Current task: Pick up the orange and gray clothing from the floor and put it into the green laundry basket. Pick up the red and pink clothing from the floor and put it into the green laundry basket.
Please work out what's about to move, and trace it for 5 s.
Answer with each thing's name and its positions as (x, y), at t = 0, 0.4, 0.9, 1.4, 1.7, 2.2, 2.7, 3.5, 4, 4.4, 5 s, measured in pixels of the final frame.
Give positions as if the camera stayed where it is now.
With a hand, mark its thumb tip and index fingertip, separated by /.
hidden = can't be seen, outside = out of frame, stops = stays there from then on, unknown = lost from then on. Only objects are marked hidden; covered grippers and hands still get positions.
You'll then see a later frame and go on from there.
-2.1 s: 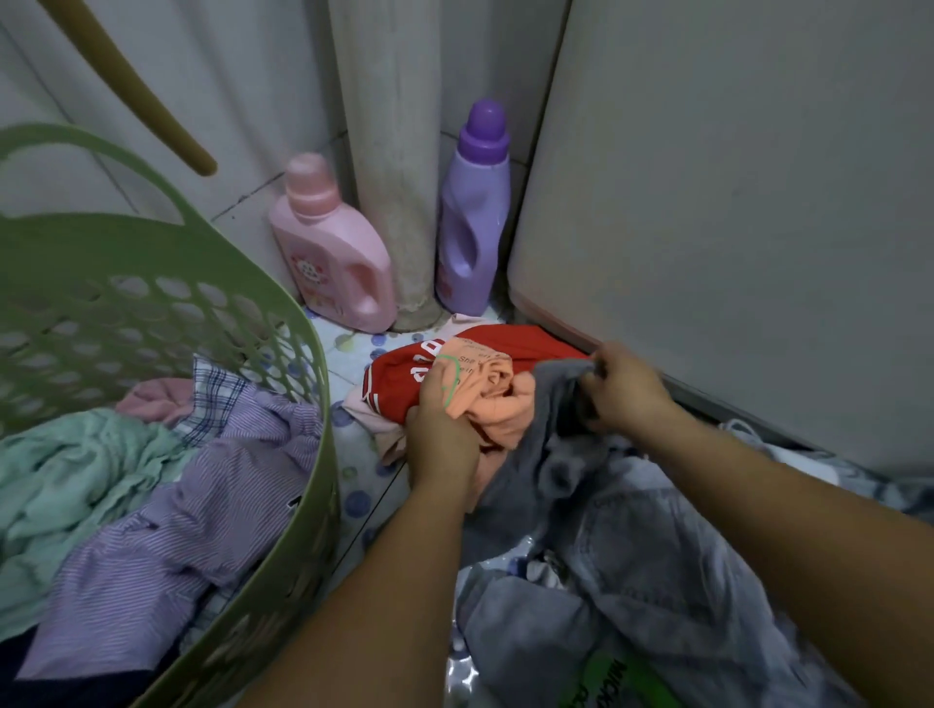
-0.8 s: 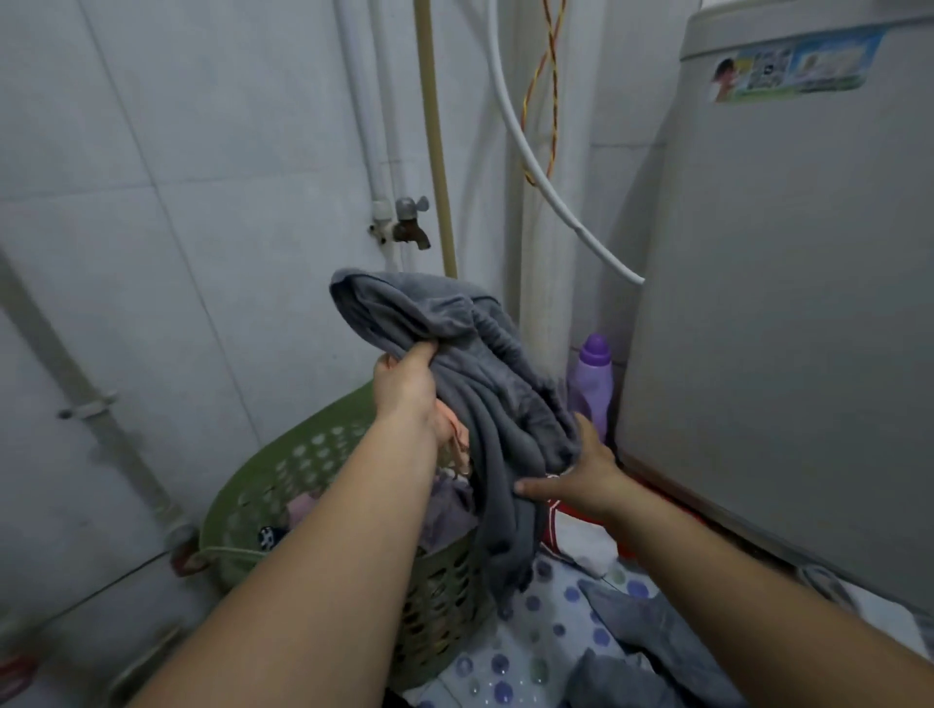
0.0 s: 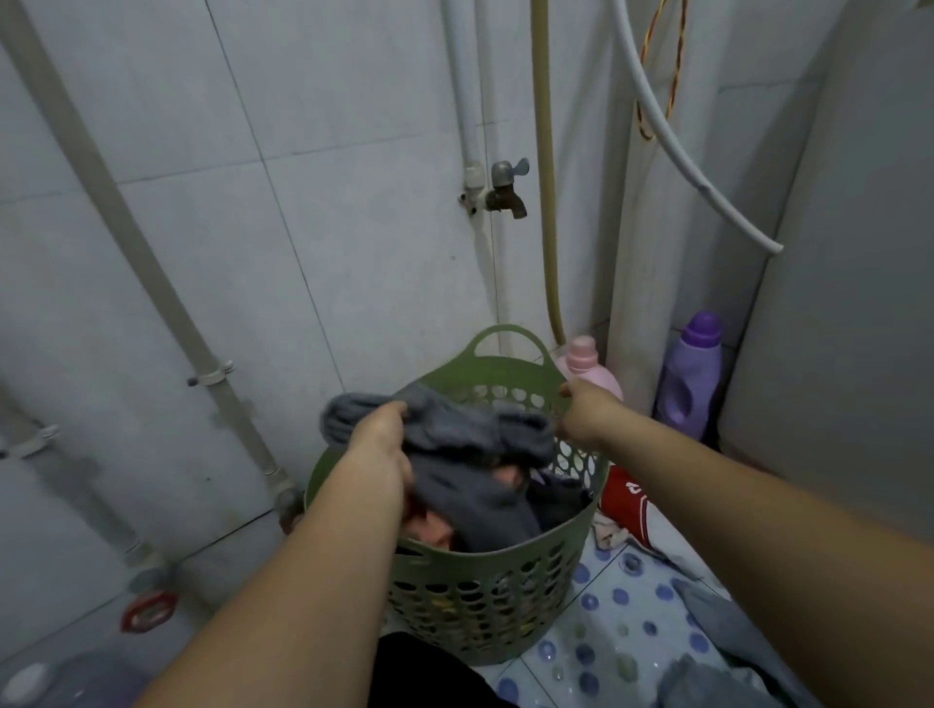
orange garment: (429, 526) (497, 508) (497, 508) (497, 508) (497, 508) (497, 508) (497, 508) (497, 508) (497, 508) (497, 508) hidden
dark gray garment: (460, 453) (438, 504) (438, 504) (438, 504) (438, 504) (438, 504) (438, 504) (438, 504) (438, 504) (438, 504) hidden
red and white jacket: (630, 508) (630, 508) (630, 508) (681, 468) (678, 475) (695, 458) (679, 514) (658, 543) (741, 498) (667, 380) (441, 503)
pale pink garment: (607, 533) (607, 533) (607, 533) (607, 533) (607, 533) (607, 533) (616, 493) (666, 486) (799, 453) (750, 320) (511, 447)
left hand: (417, 400)/(432, 422) (502, 404)/(498, 414) (689, 429)/(688, 420) (689, 502)/(671, 488) (677, 499)/(657, 491) (667, 448)/(698, 477) (650, 503)/(642, 504) (621, 519)/(606, 517) (720, 468)/(695, 434) (661, 348)/(632, 302) (473, 467)/(416, 429)
right hand: (555, 420)/(558, 399) (578, 428)/(587, 394) (685, 467)/(697, 438) (714, 506)/(708, 483) (704, 508)/(701, 502) (723, 456)/(712, 454) (730, 493)/(713, 482) (710, 492)/(710, 491) (826, 455)/(802, 450) (767, 310)/(738, 301) (543, 423)/(557, 425)

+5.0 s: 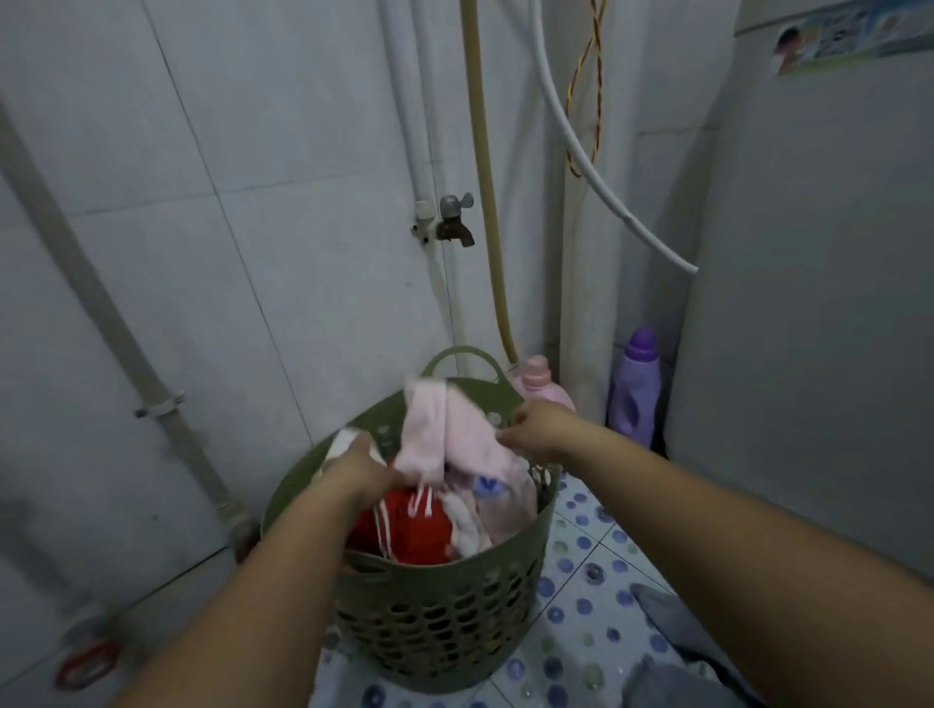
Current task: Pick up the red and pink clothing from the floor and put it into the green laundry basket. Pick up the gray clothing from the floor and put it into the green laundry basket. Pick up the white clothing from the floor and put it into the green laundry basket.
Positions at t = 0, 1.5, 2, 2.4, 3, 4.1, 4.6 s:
pale pink garment: (467, 460) (512, 500) (512, 500) (512, 500) (512, 500) hidden hidden
gray Mickey Mouse jeans: (686, 657) outside (809, 597) (716, 518) (478, 404) (445, 492) (445, 492)
left hand: (430, 481)/(374, 449) outside/(823, 690) (827, 683)/(735, 549) (720, 517)/(699, 484) (489, 409)/(482, 389) outside/(803, 666) (796, 608)/(761, 575)
right hand: (495, 434)/(509, 437) outside (909, 533)/outside (821, 498)/(821, 491) (564, 412)/(549, 374) outside (866, 651)/(882, 603)

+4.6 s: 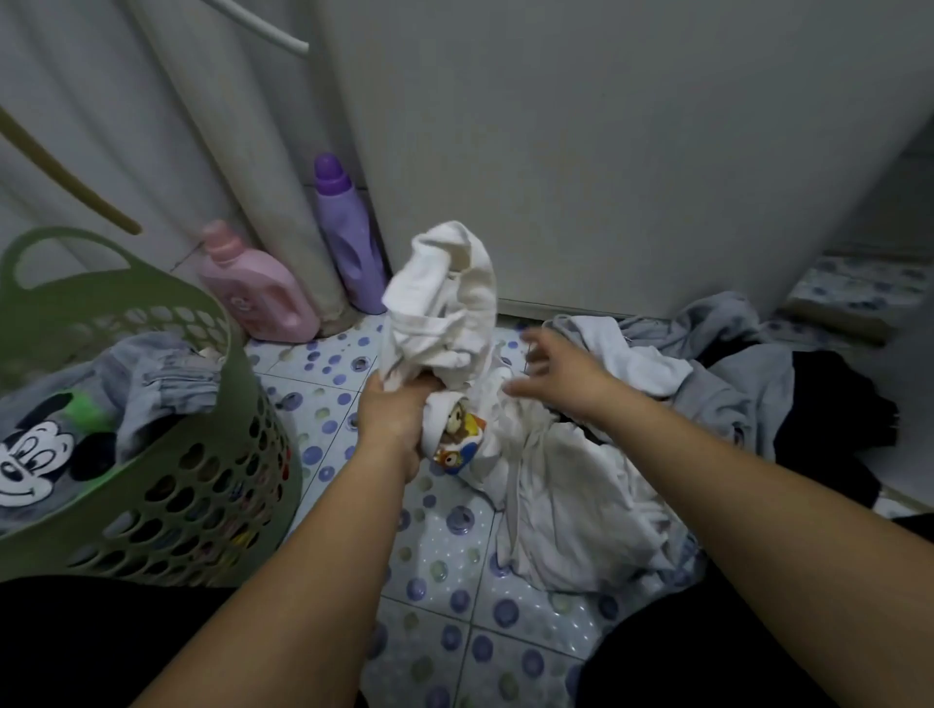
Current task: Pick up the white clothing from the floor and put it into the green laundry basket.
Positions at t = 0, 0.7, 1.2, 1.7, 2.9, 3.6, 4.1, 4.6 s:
white cartoon-print clothing: (496, 423) (476, 417) (435, 369) (250, 295) (177, 391) (154, 386) (124, 405) (164, 389)
left hand: (449, 375)/(429, 359) (413, 393)/(381, 404) (362, 339)/(340, 354) (83, 176)/(65, 205) (65, 392)/(40, 402) outside (69, 380)/(69, 329) (95, 446)/(85, 384)
right hand: (500, 382)/(517, 340) (507, 332)/(516, 344) (512, 273)/(521, 286) (317, 141)/(312, 150) (187, 432)/(208, 312) (133, 296)/(112, 286) (67, 383)/(39, 335) (211, 402)/(208, 344)

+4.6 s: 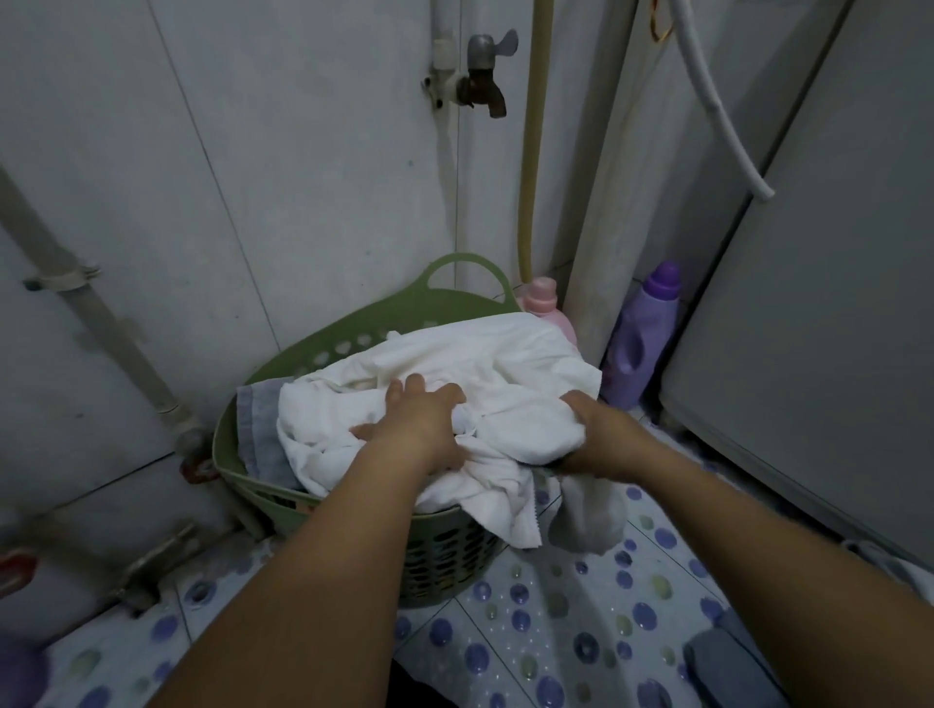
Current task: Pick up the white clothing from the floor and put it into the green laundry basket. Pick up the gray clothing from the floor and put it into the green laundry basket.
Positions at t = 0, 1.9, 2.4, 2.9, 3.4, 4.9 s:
white cartoon-print clothing: (460, 401) (413, 435) (405, 385) stops
light gray two-tone sweatshirt: (890, 566) (890, 566) (890, 566) (890, 566) outside (933, 538)
left hand: (459, 455)/(463, 395) (375, 490)/(402, 416) (497, 423)/(490, 412) (858, 641)/(894, 610) outside (804, 366)/(854, 402)
right hand: (543, 463)/(553, 406) (431, 451)/(414, 412) (508, 447)/(491, 425) (919, 663)/(875, 619) outside (872, 694)/outside

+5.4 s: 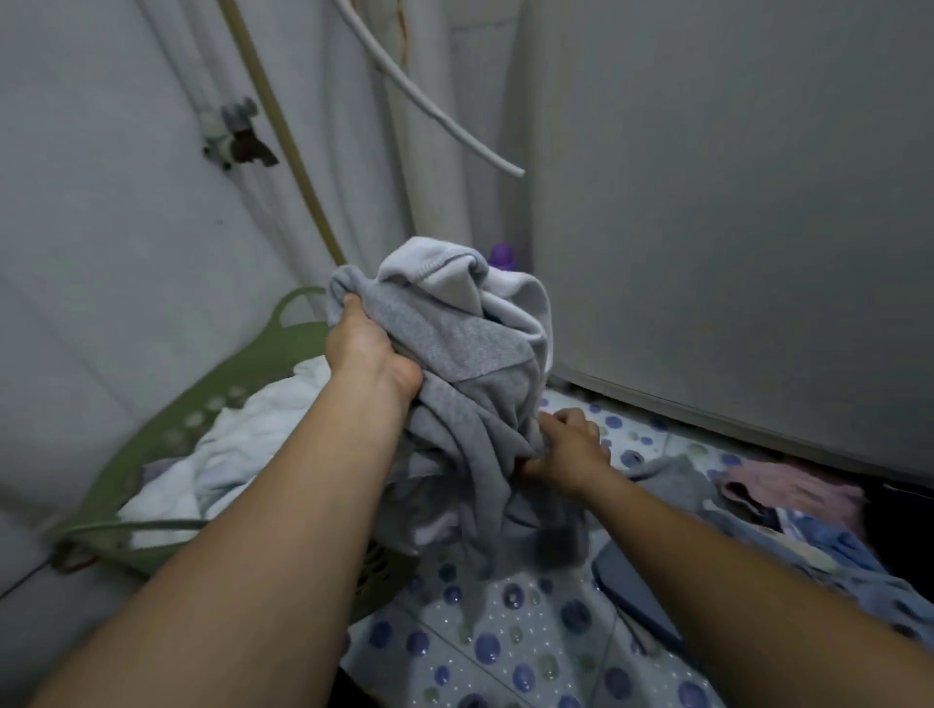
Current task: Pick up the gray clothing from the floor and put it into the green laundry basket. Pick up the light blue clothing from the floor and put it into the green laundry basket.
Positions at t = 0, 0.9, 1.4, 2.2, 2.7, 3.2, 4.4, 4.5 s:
light gray two-tone sweatshirt: (464, 372) (306, 436) (310, 429) (285, 415) (301, 422) (317, 399) stops
light blue pants: (657, 584) (657, 584) (657, 584) (657, 584) (657, 584) (657, 584) (742, 596) (739, 566)
left hand: (362, 283)/(389, 288) (107, 420)/(61, 402) (307, 491)/(309, 452) (315, 482)/(286, 435) (326, 488)/(317, 454) (462, 430)/(467, 412) (764, 608)/(712, 497) (752, 614)/(691, 487)
right hand: (509, 465)/(525, 416) (286, 389)/(303, 356) (383, 425)/(406, 374) (339, 310)/(344, 303) (375, 429)/(348, 401) (509, 436)/(483, 414) (776, 499)/(783, 503) (788, 450)/(784, 455)

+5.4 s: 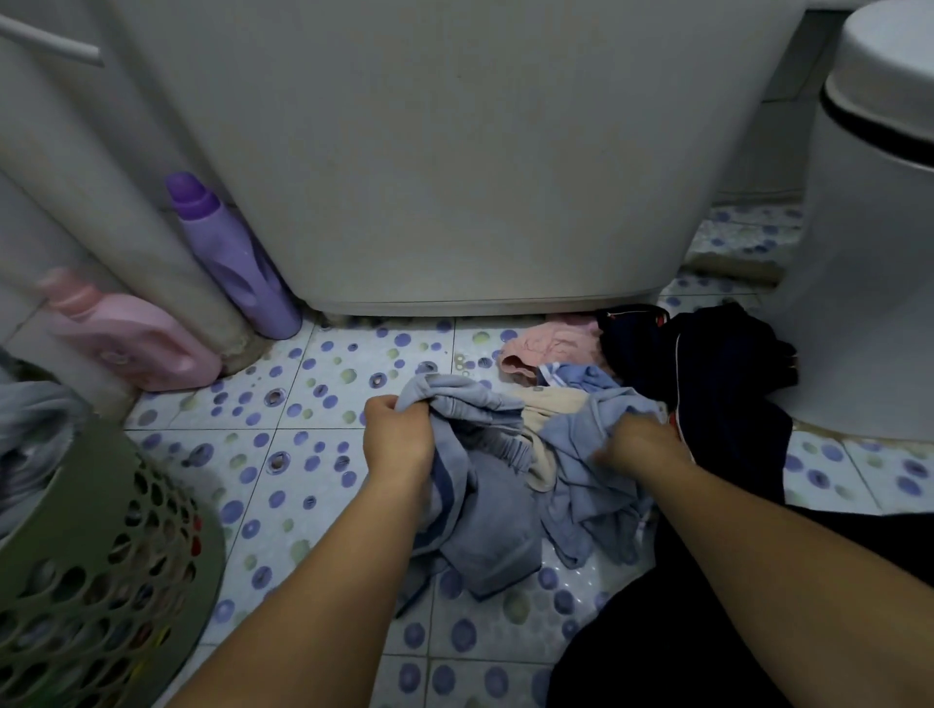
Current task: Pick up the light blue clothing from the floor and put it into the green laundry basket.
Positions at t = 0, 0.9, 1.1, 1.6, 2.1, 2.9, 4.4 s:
light blue pants: (518, 474) (386, 435) (326, 432) (135, 284) outside outside outside
left hand: (415, 389)/(413, 401) (411, 335)/(260, 241) (298, 281)/(193, 230) outside outside outside outside
right hand: (598, 451)/(621, 443) (316, 233)/(321, 254) (233, 234)/(233, 254) (279, 494)/(374, 328) (79, 212)/(21, 190) outside outside

